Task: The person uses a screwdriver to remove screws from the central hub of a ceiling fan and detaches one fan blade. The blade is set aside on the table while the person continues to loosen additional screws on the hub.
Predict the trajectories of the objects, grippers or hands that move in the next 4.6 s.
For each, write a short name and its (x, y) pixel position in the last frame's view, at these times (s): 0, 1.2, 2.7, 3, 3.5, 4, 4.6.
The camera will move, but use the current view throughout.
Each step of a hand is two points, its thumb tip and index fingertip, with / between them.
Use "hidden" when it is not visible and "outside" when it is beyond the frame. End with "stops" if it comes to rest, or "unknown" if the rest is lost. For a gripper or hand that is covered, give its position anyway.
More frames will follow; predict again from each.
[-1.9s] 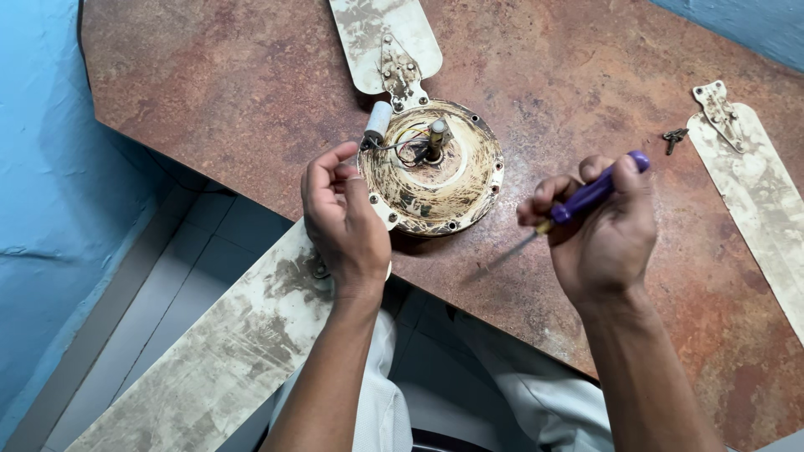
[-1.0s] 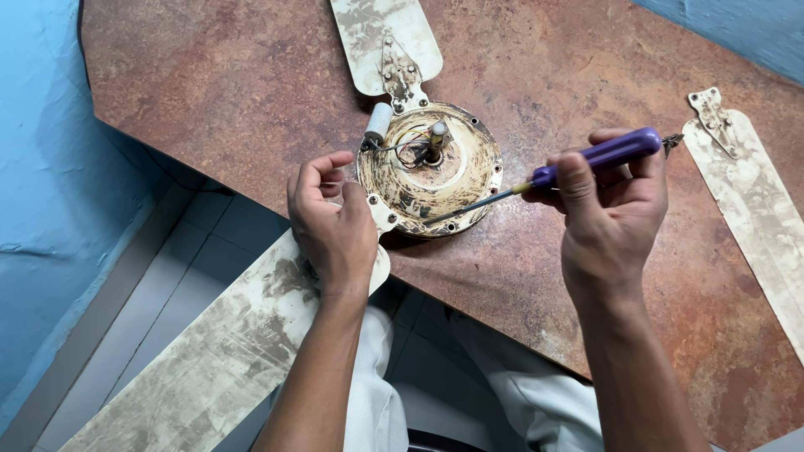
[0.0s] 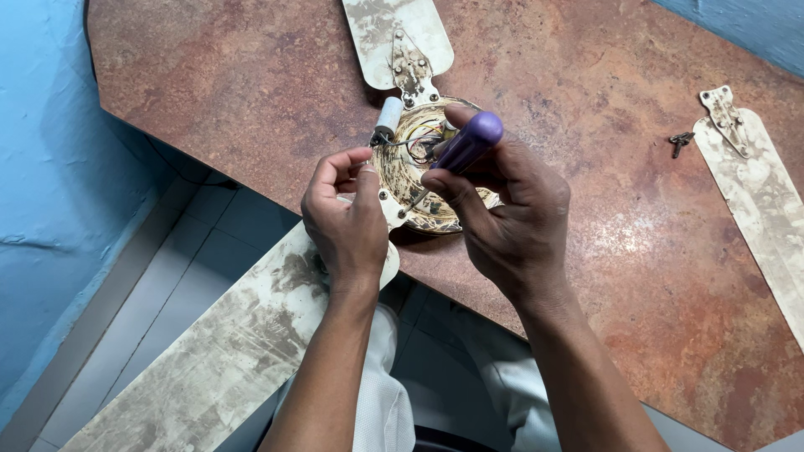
purple-handled screwdriver: (455, 159) (420, 163) (404, 147) (410, 154) (403, 156) (388, 167) (376, 169)
left hand: (366, 167)/(370, 156) (388, 171)/(405, 110) (440, 155)/(400, 118) (448, 161)/(407, 135) (408, 183)/(401, 148) (406, 192)/(390, 166) (402, 192)/(394, 166)
right hand: (425, 181)/(454, 113) (412, 199)/(406, 171) (419, 196)/(414, 188) (414, 200)/(417, 193) (417, 200)/(413, 184) (432, 213)/(430, 202) (484, 171)/(490, 169)

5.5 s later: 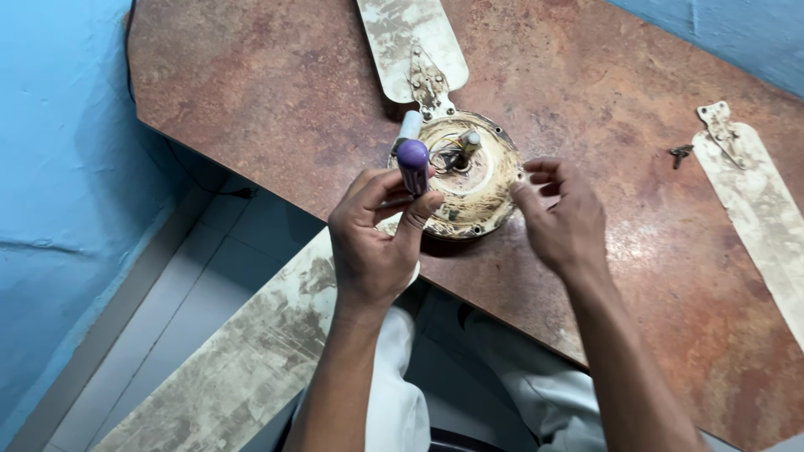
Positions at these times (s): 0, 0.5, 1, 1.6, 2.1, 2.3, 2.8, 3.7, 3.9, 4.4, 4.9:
purple-handled screwdriver: (415, 176) (422, 187) (400, 200) (420, 168) (371, 92) (393, 79) (375, 251) (384, 281) (409, 289) (547, 220) (637, 218)
cream ceiling fan with two blades: (457, 173) (457, 173) (457, 173) (457, 173) (457, 173) (455, 183) (460, 187) (495, 223) (530, 223) (611, 137) (597, 129)
left hand: (442, 197)/(427, 177) (452, 211)/(422, 196) (447, 208)/(417, 201) (430, 204)/(433, 185) (365, 130)/(382, 153) (426, 161)/(366, 140) (381, 358)/(326, 265) (363, 384)/(338, 279) (381, 399)/(348, 286) (567, 356)/(480, 249) (646, 306)/(610, 259)
right hand: (517, 187)/(530, 173) (465, 218)/(466, 207) (423, 225)/(425, 219) (421, 221)/(427, 209) (465, 170)/(487, 162) (453, 176)/(486, 146) (456, 169)/(472, 156) (506, 187)/(513, 178) (551, 183)/(552, 170) (610, 83)/(608, 81) (597, 90)/(588, 87)

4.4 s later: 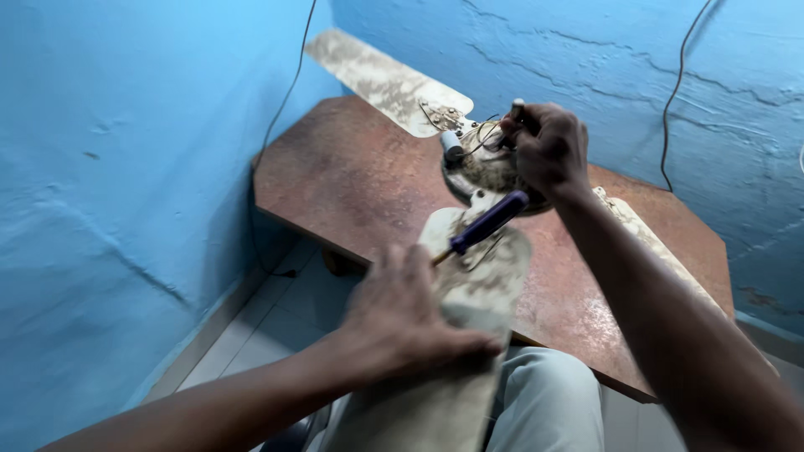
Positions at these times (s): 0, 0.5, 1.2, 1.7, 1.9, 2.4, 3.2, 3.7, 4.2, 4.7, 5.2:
purple-handled screwdriver: (467, 239) (556, 229) (526, 253) (517, 256) (517, 252) (465, 205) (532, 199) (633, 203) (606, 203) (596, 203) (593, 194)
cream ceiling fan with two blades: (492, 167) (500, 160) (489, 191) (484, 200) (484, 192) (495, 202) (480, 194) stops
left hand: (495, 352)/(420, 271) (575, 305)/(542, 268) (574, 299)/(554, 295) (574, 298)/(559, 298) (562, 300)/(545, 294) (473, 244)/(469, 240) (497, 236)/(491, 215) (499, 280)/(510, 251) (507, 288)/(511, 244) (520, 299)/(509, 247) (518, 299)/(508, 249)
right hand: (512, 123)/(511, 121) (510, 128)/(503, 126) (479, 176)/(481, 167) (476, 183)/(475, 174) (482, 179)/(483, 168) (492, 189)/(492, 177) (528, 195)/(524, 186) (626, 195)/(661, 184) (608, 197)/(646, 179) (579, 198)/(630, 176) (573, 199)/(638, 167)

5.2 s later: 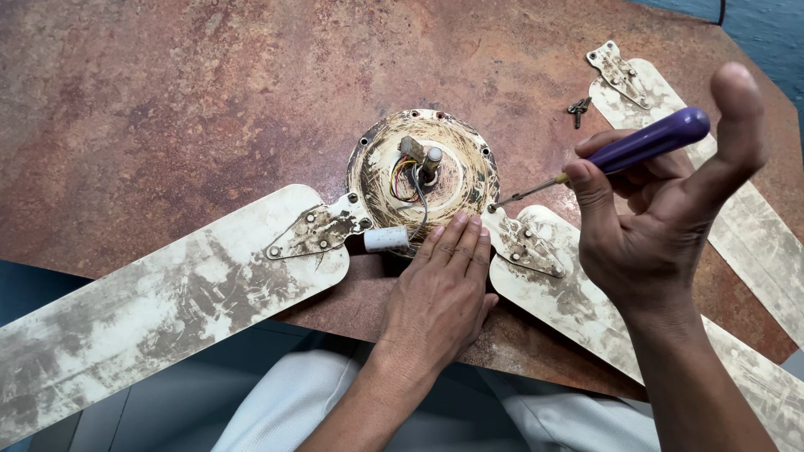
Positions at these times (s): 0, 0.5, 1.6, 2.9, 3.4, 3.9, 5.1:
purple-handled screwdriver: (601, 163) (579, 165) (578, 163) (581, 175) (578, 174) (576, 169) (586, 170)
right hand: (568, 171)/(679, 114) (568, 155)/(633, 116) (595, 148)/(668, 120) (570, 175)/(648, 139) (587, 171)/(647, 140) (594, 166)/(651, 142) (569, 179)/(662, 151)

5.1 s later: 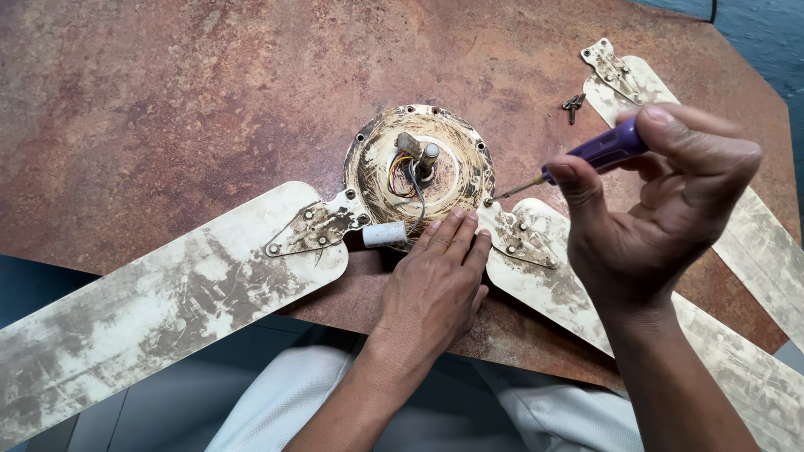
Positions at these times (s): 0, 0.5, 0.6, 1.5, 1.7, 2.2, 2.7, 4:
right hand: (559, 171)/(651, 141) (574, 155)/(645, 135) (565, 160)/(650, 136) (568, 154)/(640, 122) (586, 146)/(657, 127) (579, 155)/(668, 136) (568, 165)/(671, 133) (570, 168)/(669, 135)

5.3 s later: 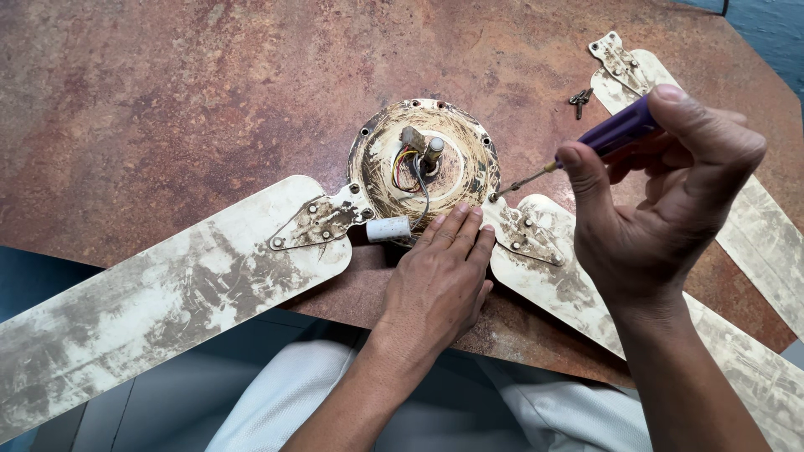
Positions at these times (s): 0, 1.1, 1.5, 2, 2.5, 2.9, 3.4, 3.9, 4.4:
purple-handled screwdriver: (583, 149) (587, 149) (591, 147) (594, 149) (595, 157) (596, 152) (594, 151) (592, 144) (602, 156)
right hand: (560, 159)/(663, 118) (569, 158)/(688, 132) (586, 155)/(688, 130) (600, 156)/(696, 122) (595, 165)/(701, 131) (595, 160)/(699, 124) (597, 157)/(691, 123) (603, 150)/(687, 107) (600, 155)/(690, 124)

